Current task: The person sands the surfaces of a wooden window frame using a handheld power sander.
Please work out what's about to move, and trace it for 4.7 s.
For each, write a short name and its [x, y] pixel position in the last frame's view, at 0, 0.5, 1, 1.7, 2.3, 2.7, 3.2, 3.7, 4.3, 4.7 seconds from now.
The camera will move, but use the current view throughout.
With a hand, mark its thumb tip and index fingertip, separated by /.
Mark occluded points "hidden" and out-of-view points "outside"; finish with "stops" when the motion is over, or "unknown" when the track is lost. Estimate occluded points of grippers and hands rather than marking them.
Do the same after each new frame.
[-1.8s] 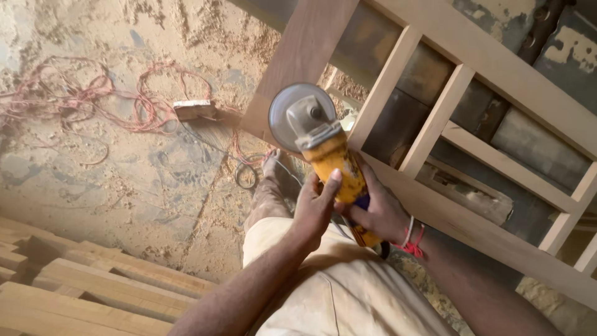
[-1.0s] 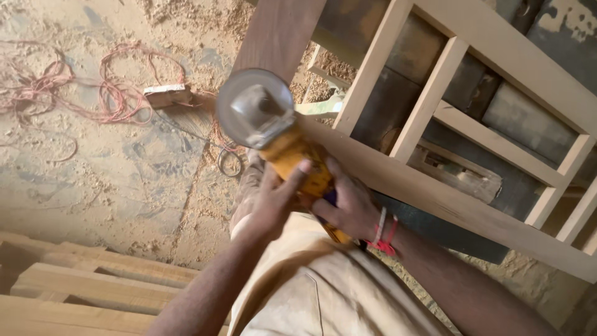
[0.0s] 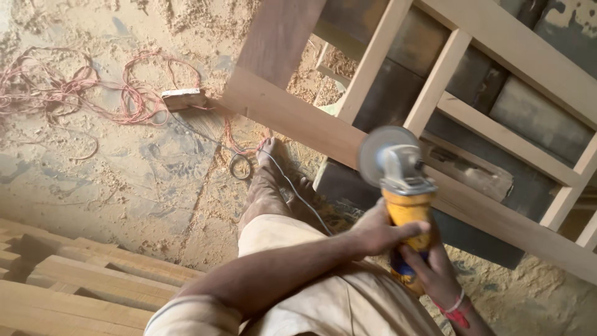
yellow handheld power sander: [409, 207] [296, 92] outside [297, 123] [371, 169] [395, 90] [392, 85] [346, 161] [419, 170] [465, 76]
left hand: [426, 227]/[407, 206] [298, 118]/[302, 117] [299, 145]/[276, 78] [308, 132]/[308, 127] [391, 181]/[376, 165] [419, 92]/[406, 85] [418, 87]/[394, 80] [366, 168]/[353, 157] [444, 184]/[429, 172] [489, 82]/[474, 84]
right hand: [405, 248]/[414, 216] [307, 132]/[318, 89] [355, 8]/outside [312, 167]/[323, 117] [378, 210]/[391, 164] [402, 132]/[410, 91] [397, 126]/[405, 96] [356, 205]/[365, 159] [419, 211]/[432, 172] [465, 110]/[467, 82]

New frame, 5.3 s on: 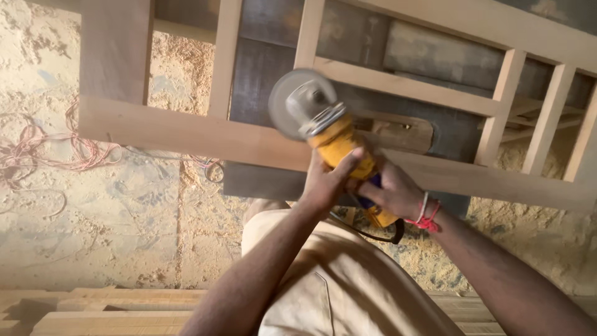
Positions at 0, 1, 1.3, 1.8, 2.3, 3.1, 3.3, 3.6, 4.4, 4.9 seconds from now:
yellow handheld power sander: [337, 146] [339, 156] [360, 138] [453, 171] [510, 100] [477, 216] [474, 237] [485, 161] [351, 104] [270, 98]
left hand: [356, 152]/[348, 139] [355, 160]/[348, 149] [377, 144]/[364, 135] [482, 178]/[450, 163] [536, 101]/[506, 97] [509, 232]/[484, 216] [501, 251]/[476, 237] [507, 167]/[476, 157] [369, 110]/[347, 102] [286, 107]/[281, 95]
right hand: [350, 188]/[354, 138] [351, 196]/[359, 148] [367, 179]/[380, 134] [456, 207]/[461, 175] [519, 127]/[509, 102] [478, 252]/[484, 220] [477, 268]/[477, 237] [489, 195]/[493, 167] [358, 145]/[374, 103] [282, 150]/[293, 97]

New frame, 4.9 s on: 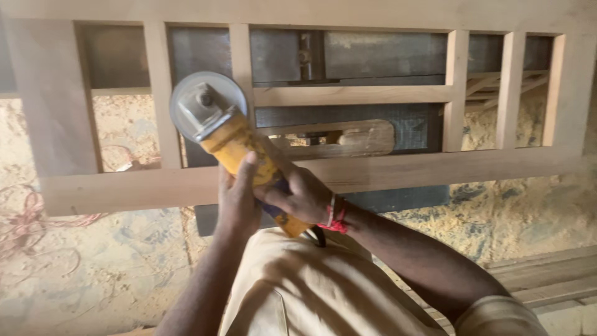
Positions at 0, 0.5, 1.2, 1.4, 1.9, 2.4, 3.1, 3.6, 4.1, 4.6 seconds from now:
yellow handheld power sander: [236, 150] [381, 140] [515, 146] [473, 144] [254, 138] [308, 144] [308, 86] [318, 170] [376, 192] [510, 179]
left hand: [249, 159]/[248, 142] [404, 147]/[383, 134] [551, 156]/[508, 140] [503, 156]/[462, 140] [272, 143]/[263, 133] [325, 152]/[317, 138] [321, 87]/[313, 82] [337, 178]/[321, 160] [391, 213]/[375, 195] [310, 175]/[267, 119]
right hand: [259, 195]/[260, 140] [399, 182]/[406, 131] [519, 184]/[532, 147] [477, 180]/[475, 147] [276, 179]/[270, 135] [327, 184]/[329, 137] [330, 121]/[326, 80] [338, 207]/[338, 157] [391, 229]/[387, 191] [513, 203]/[506, 185]

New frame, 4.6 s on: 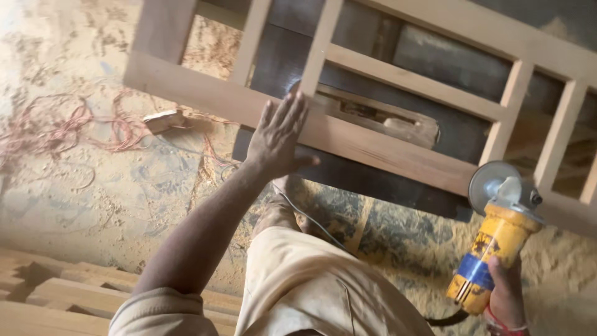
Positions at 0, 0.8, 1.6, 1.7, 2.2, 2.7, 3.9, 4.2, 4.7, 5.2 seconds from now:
yellow handheld power sander: [497, 237] [232, 121] outside outside [350, 20] [449, 56] [392, 8] outside outside outside
left hand: [320, 163]/[303, 100] [231, 123]/[241, 121] outside outside [366, 12]/[361, 19] [473, 54]/[450, 60] [402, 13]/[382, 13] outside outside outside
right hand: [495, 259]/[492, 244] [263, 160]/[264, 120] outside outside [361, 47]/[367, 23] [458, 86]/[464, 63] [387, 25]/[397, 7] [288, 9]/outside outside outside

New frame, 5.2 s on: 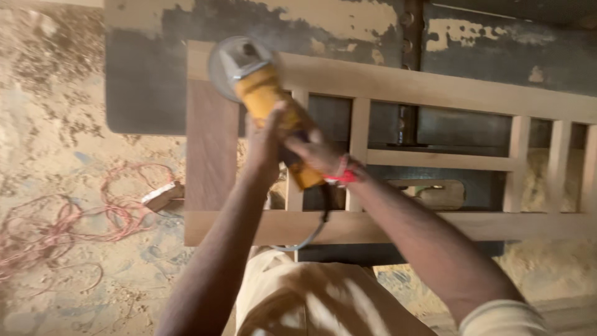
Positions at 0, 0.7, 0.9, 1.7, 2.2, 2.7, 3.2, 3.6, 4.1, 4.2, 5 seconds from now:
yellow handheld power sander: [267, 106] [457, 139] [491, 139] [274, 84] [260, 199] [313, 222] [455, 240] [416, 233] [249, 219] [251, 221] [387, 249]
left hand: [279, 106]/[273, 102] [482, 147]/[464, 143] [458, 153]/[431, 123] [268, 230]/[236, 171] [272, 233]/[281, 212] [326, 235]/[311, 215] [260, 190]/[212, 141] [280, 241]/[247, 181] [258, 227]/[255, 209] [261, 231]/[258, 212] [407, 269]/[387, 240]
right hand: [281, 138]/[283, 97] [469, 168]/[457, 148] [503, 159]/[484, 150] [282, 114]/[296, 83] [276, 241]/[275, 192] [338, 257]/[330, 216] [454, 269]/[451, 242] [420, 264]/[416, 238] [270, 254]/[269, 207] [274, 259]/[271, 212] [396, 291]/[400, 248]

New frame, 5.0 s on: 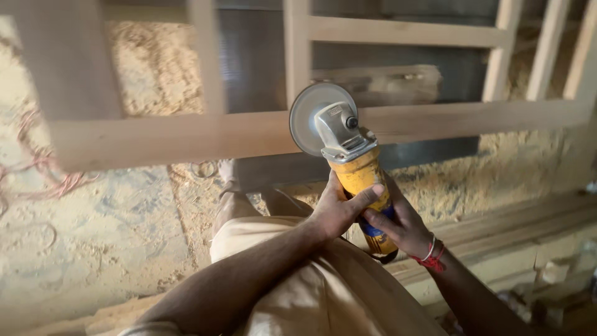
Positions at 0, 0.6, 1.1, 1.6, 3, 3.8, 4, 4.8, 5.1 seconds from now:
yellow handheld power sander: [357, 173] [483, 158] [508, 142] [351, 149] [438, 162] [517, 149] [515, 123] [541, 135] [522, 177]
left hand: [377, 188]/[358, 164] [514, 173]/[483, 157] [528, 151]/[483, 144] [372, 159]/[350, 147] [465, 178]/[438, 159] [542, 163]/[515, 155] [536, 133]/[505, 124] [565, 146]/[529, 137] [547, 189]/[521, 173]
right hand: [368, 213]/[372, 170] [485, 193]/[479, 165] [512, 165]/[498, 146] [359, 191]/[365, 150] [445, 199]/[445, 163] [517, 173]/[507, 161] [518, 144]/[509, 133] [552, 161]/[540, 142] [530, 203]/[518, 184]

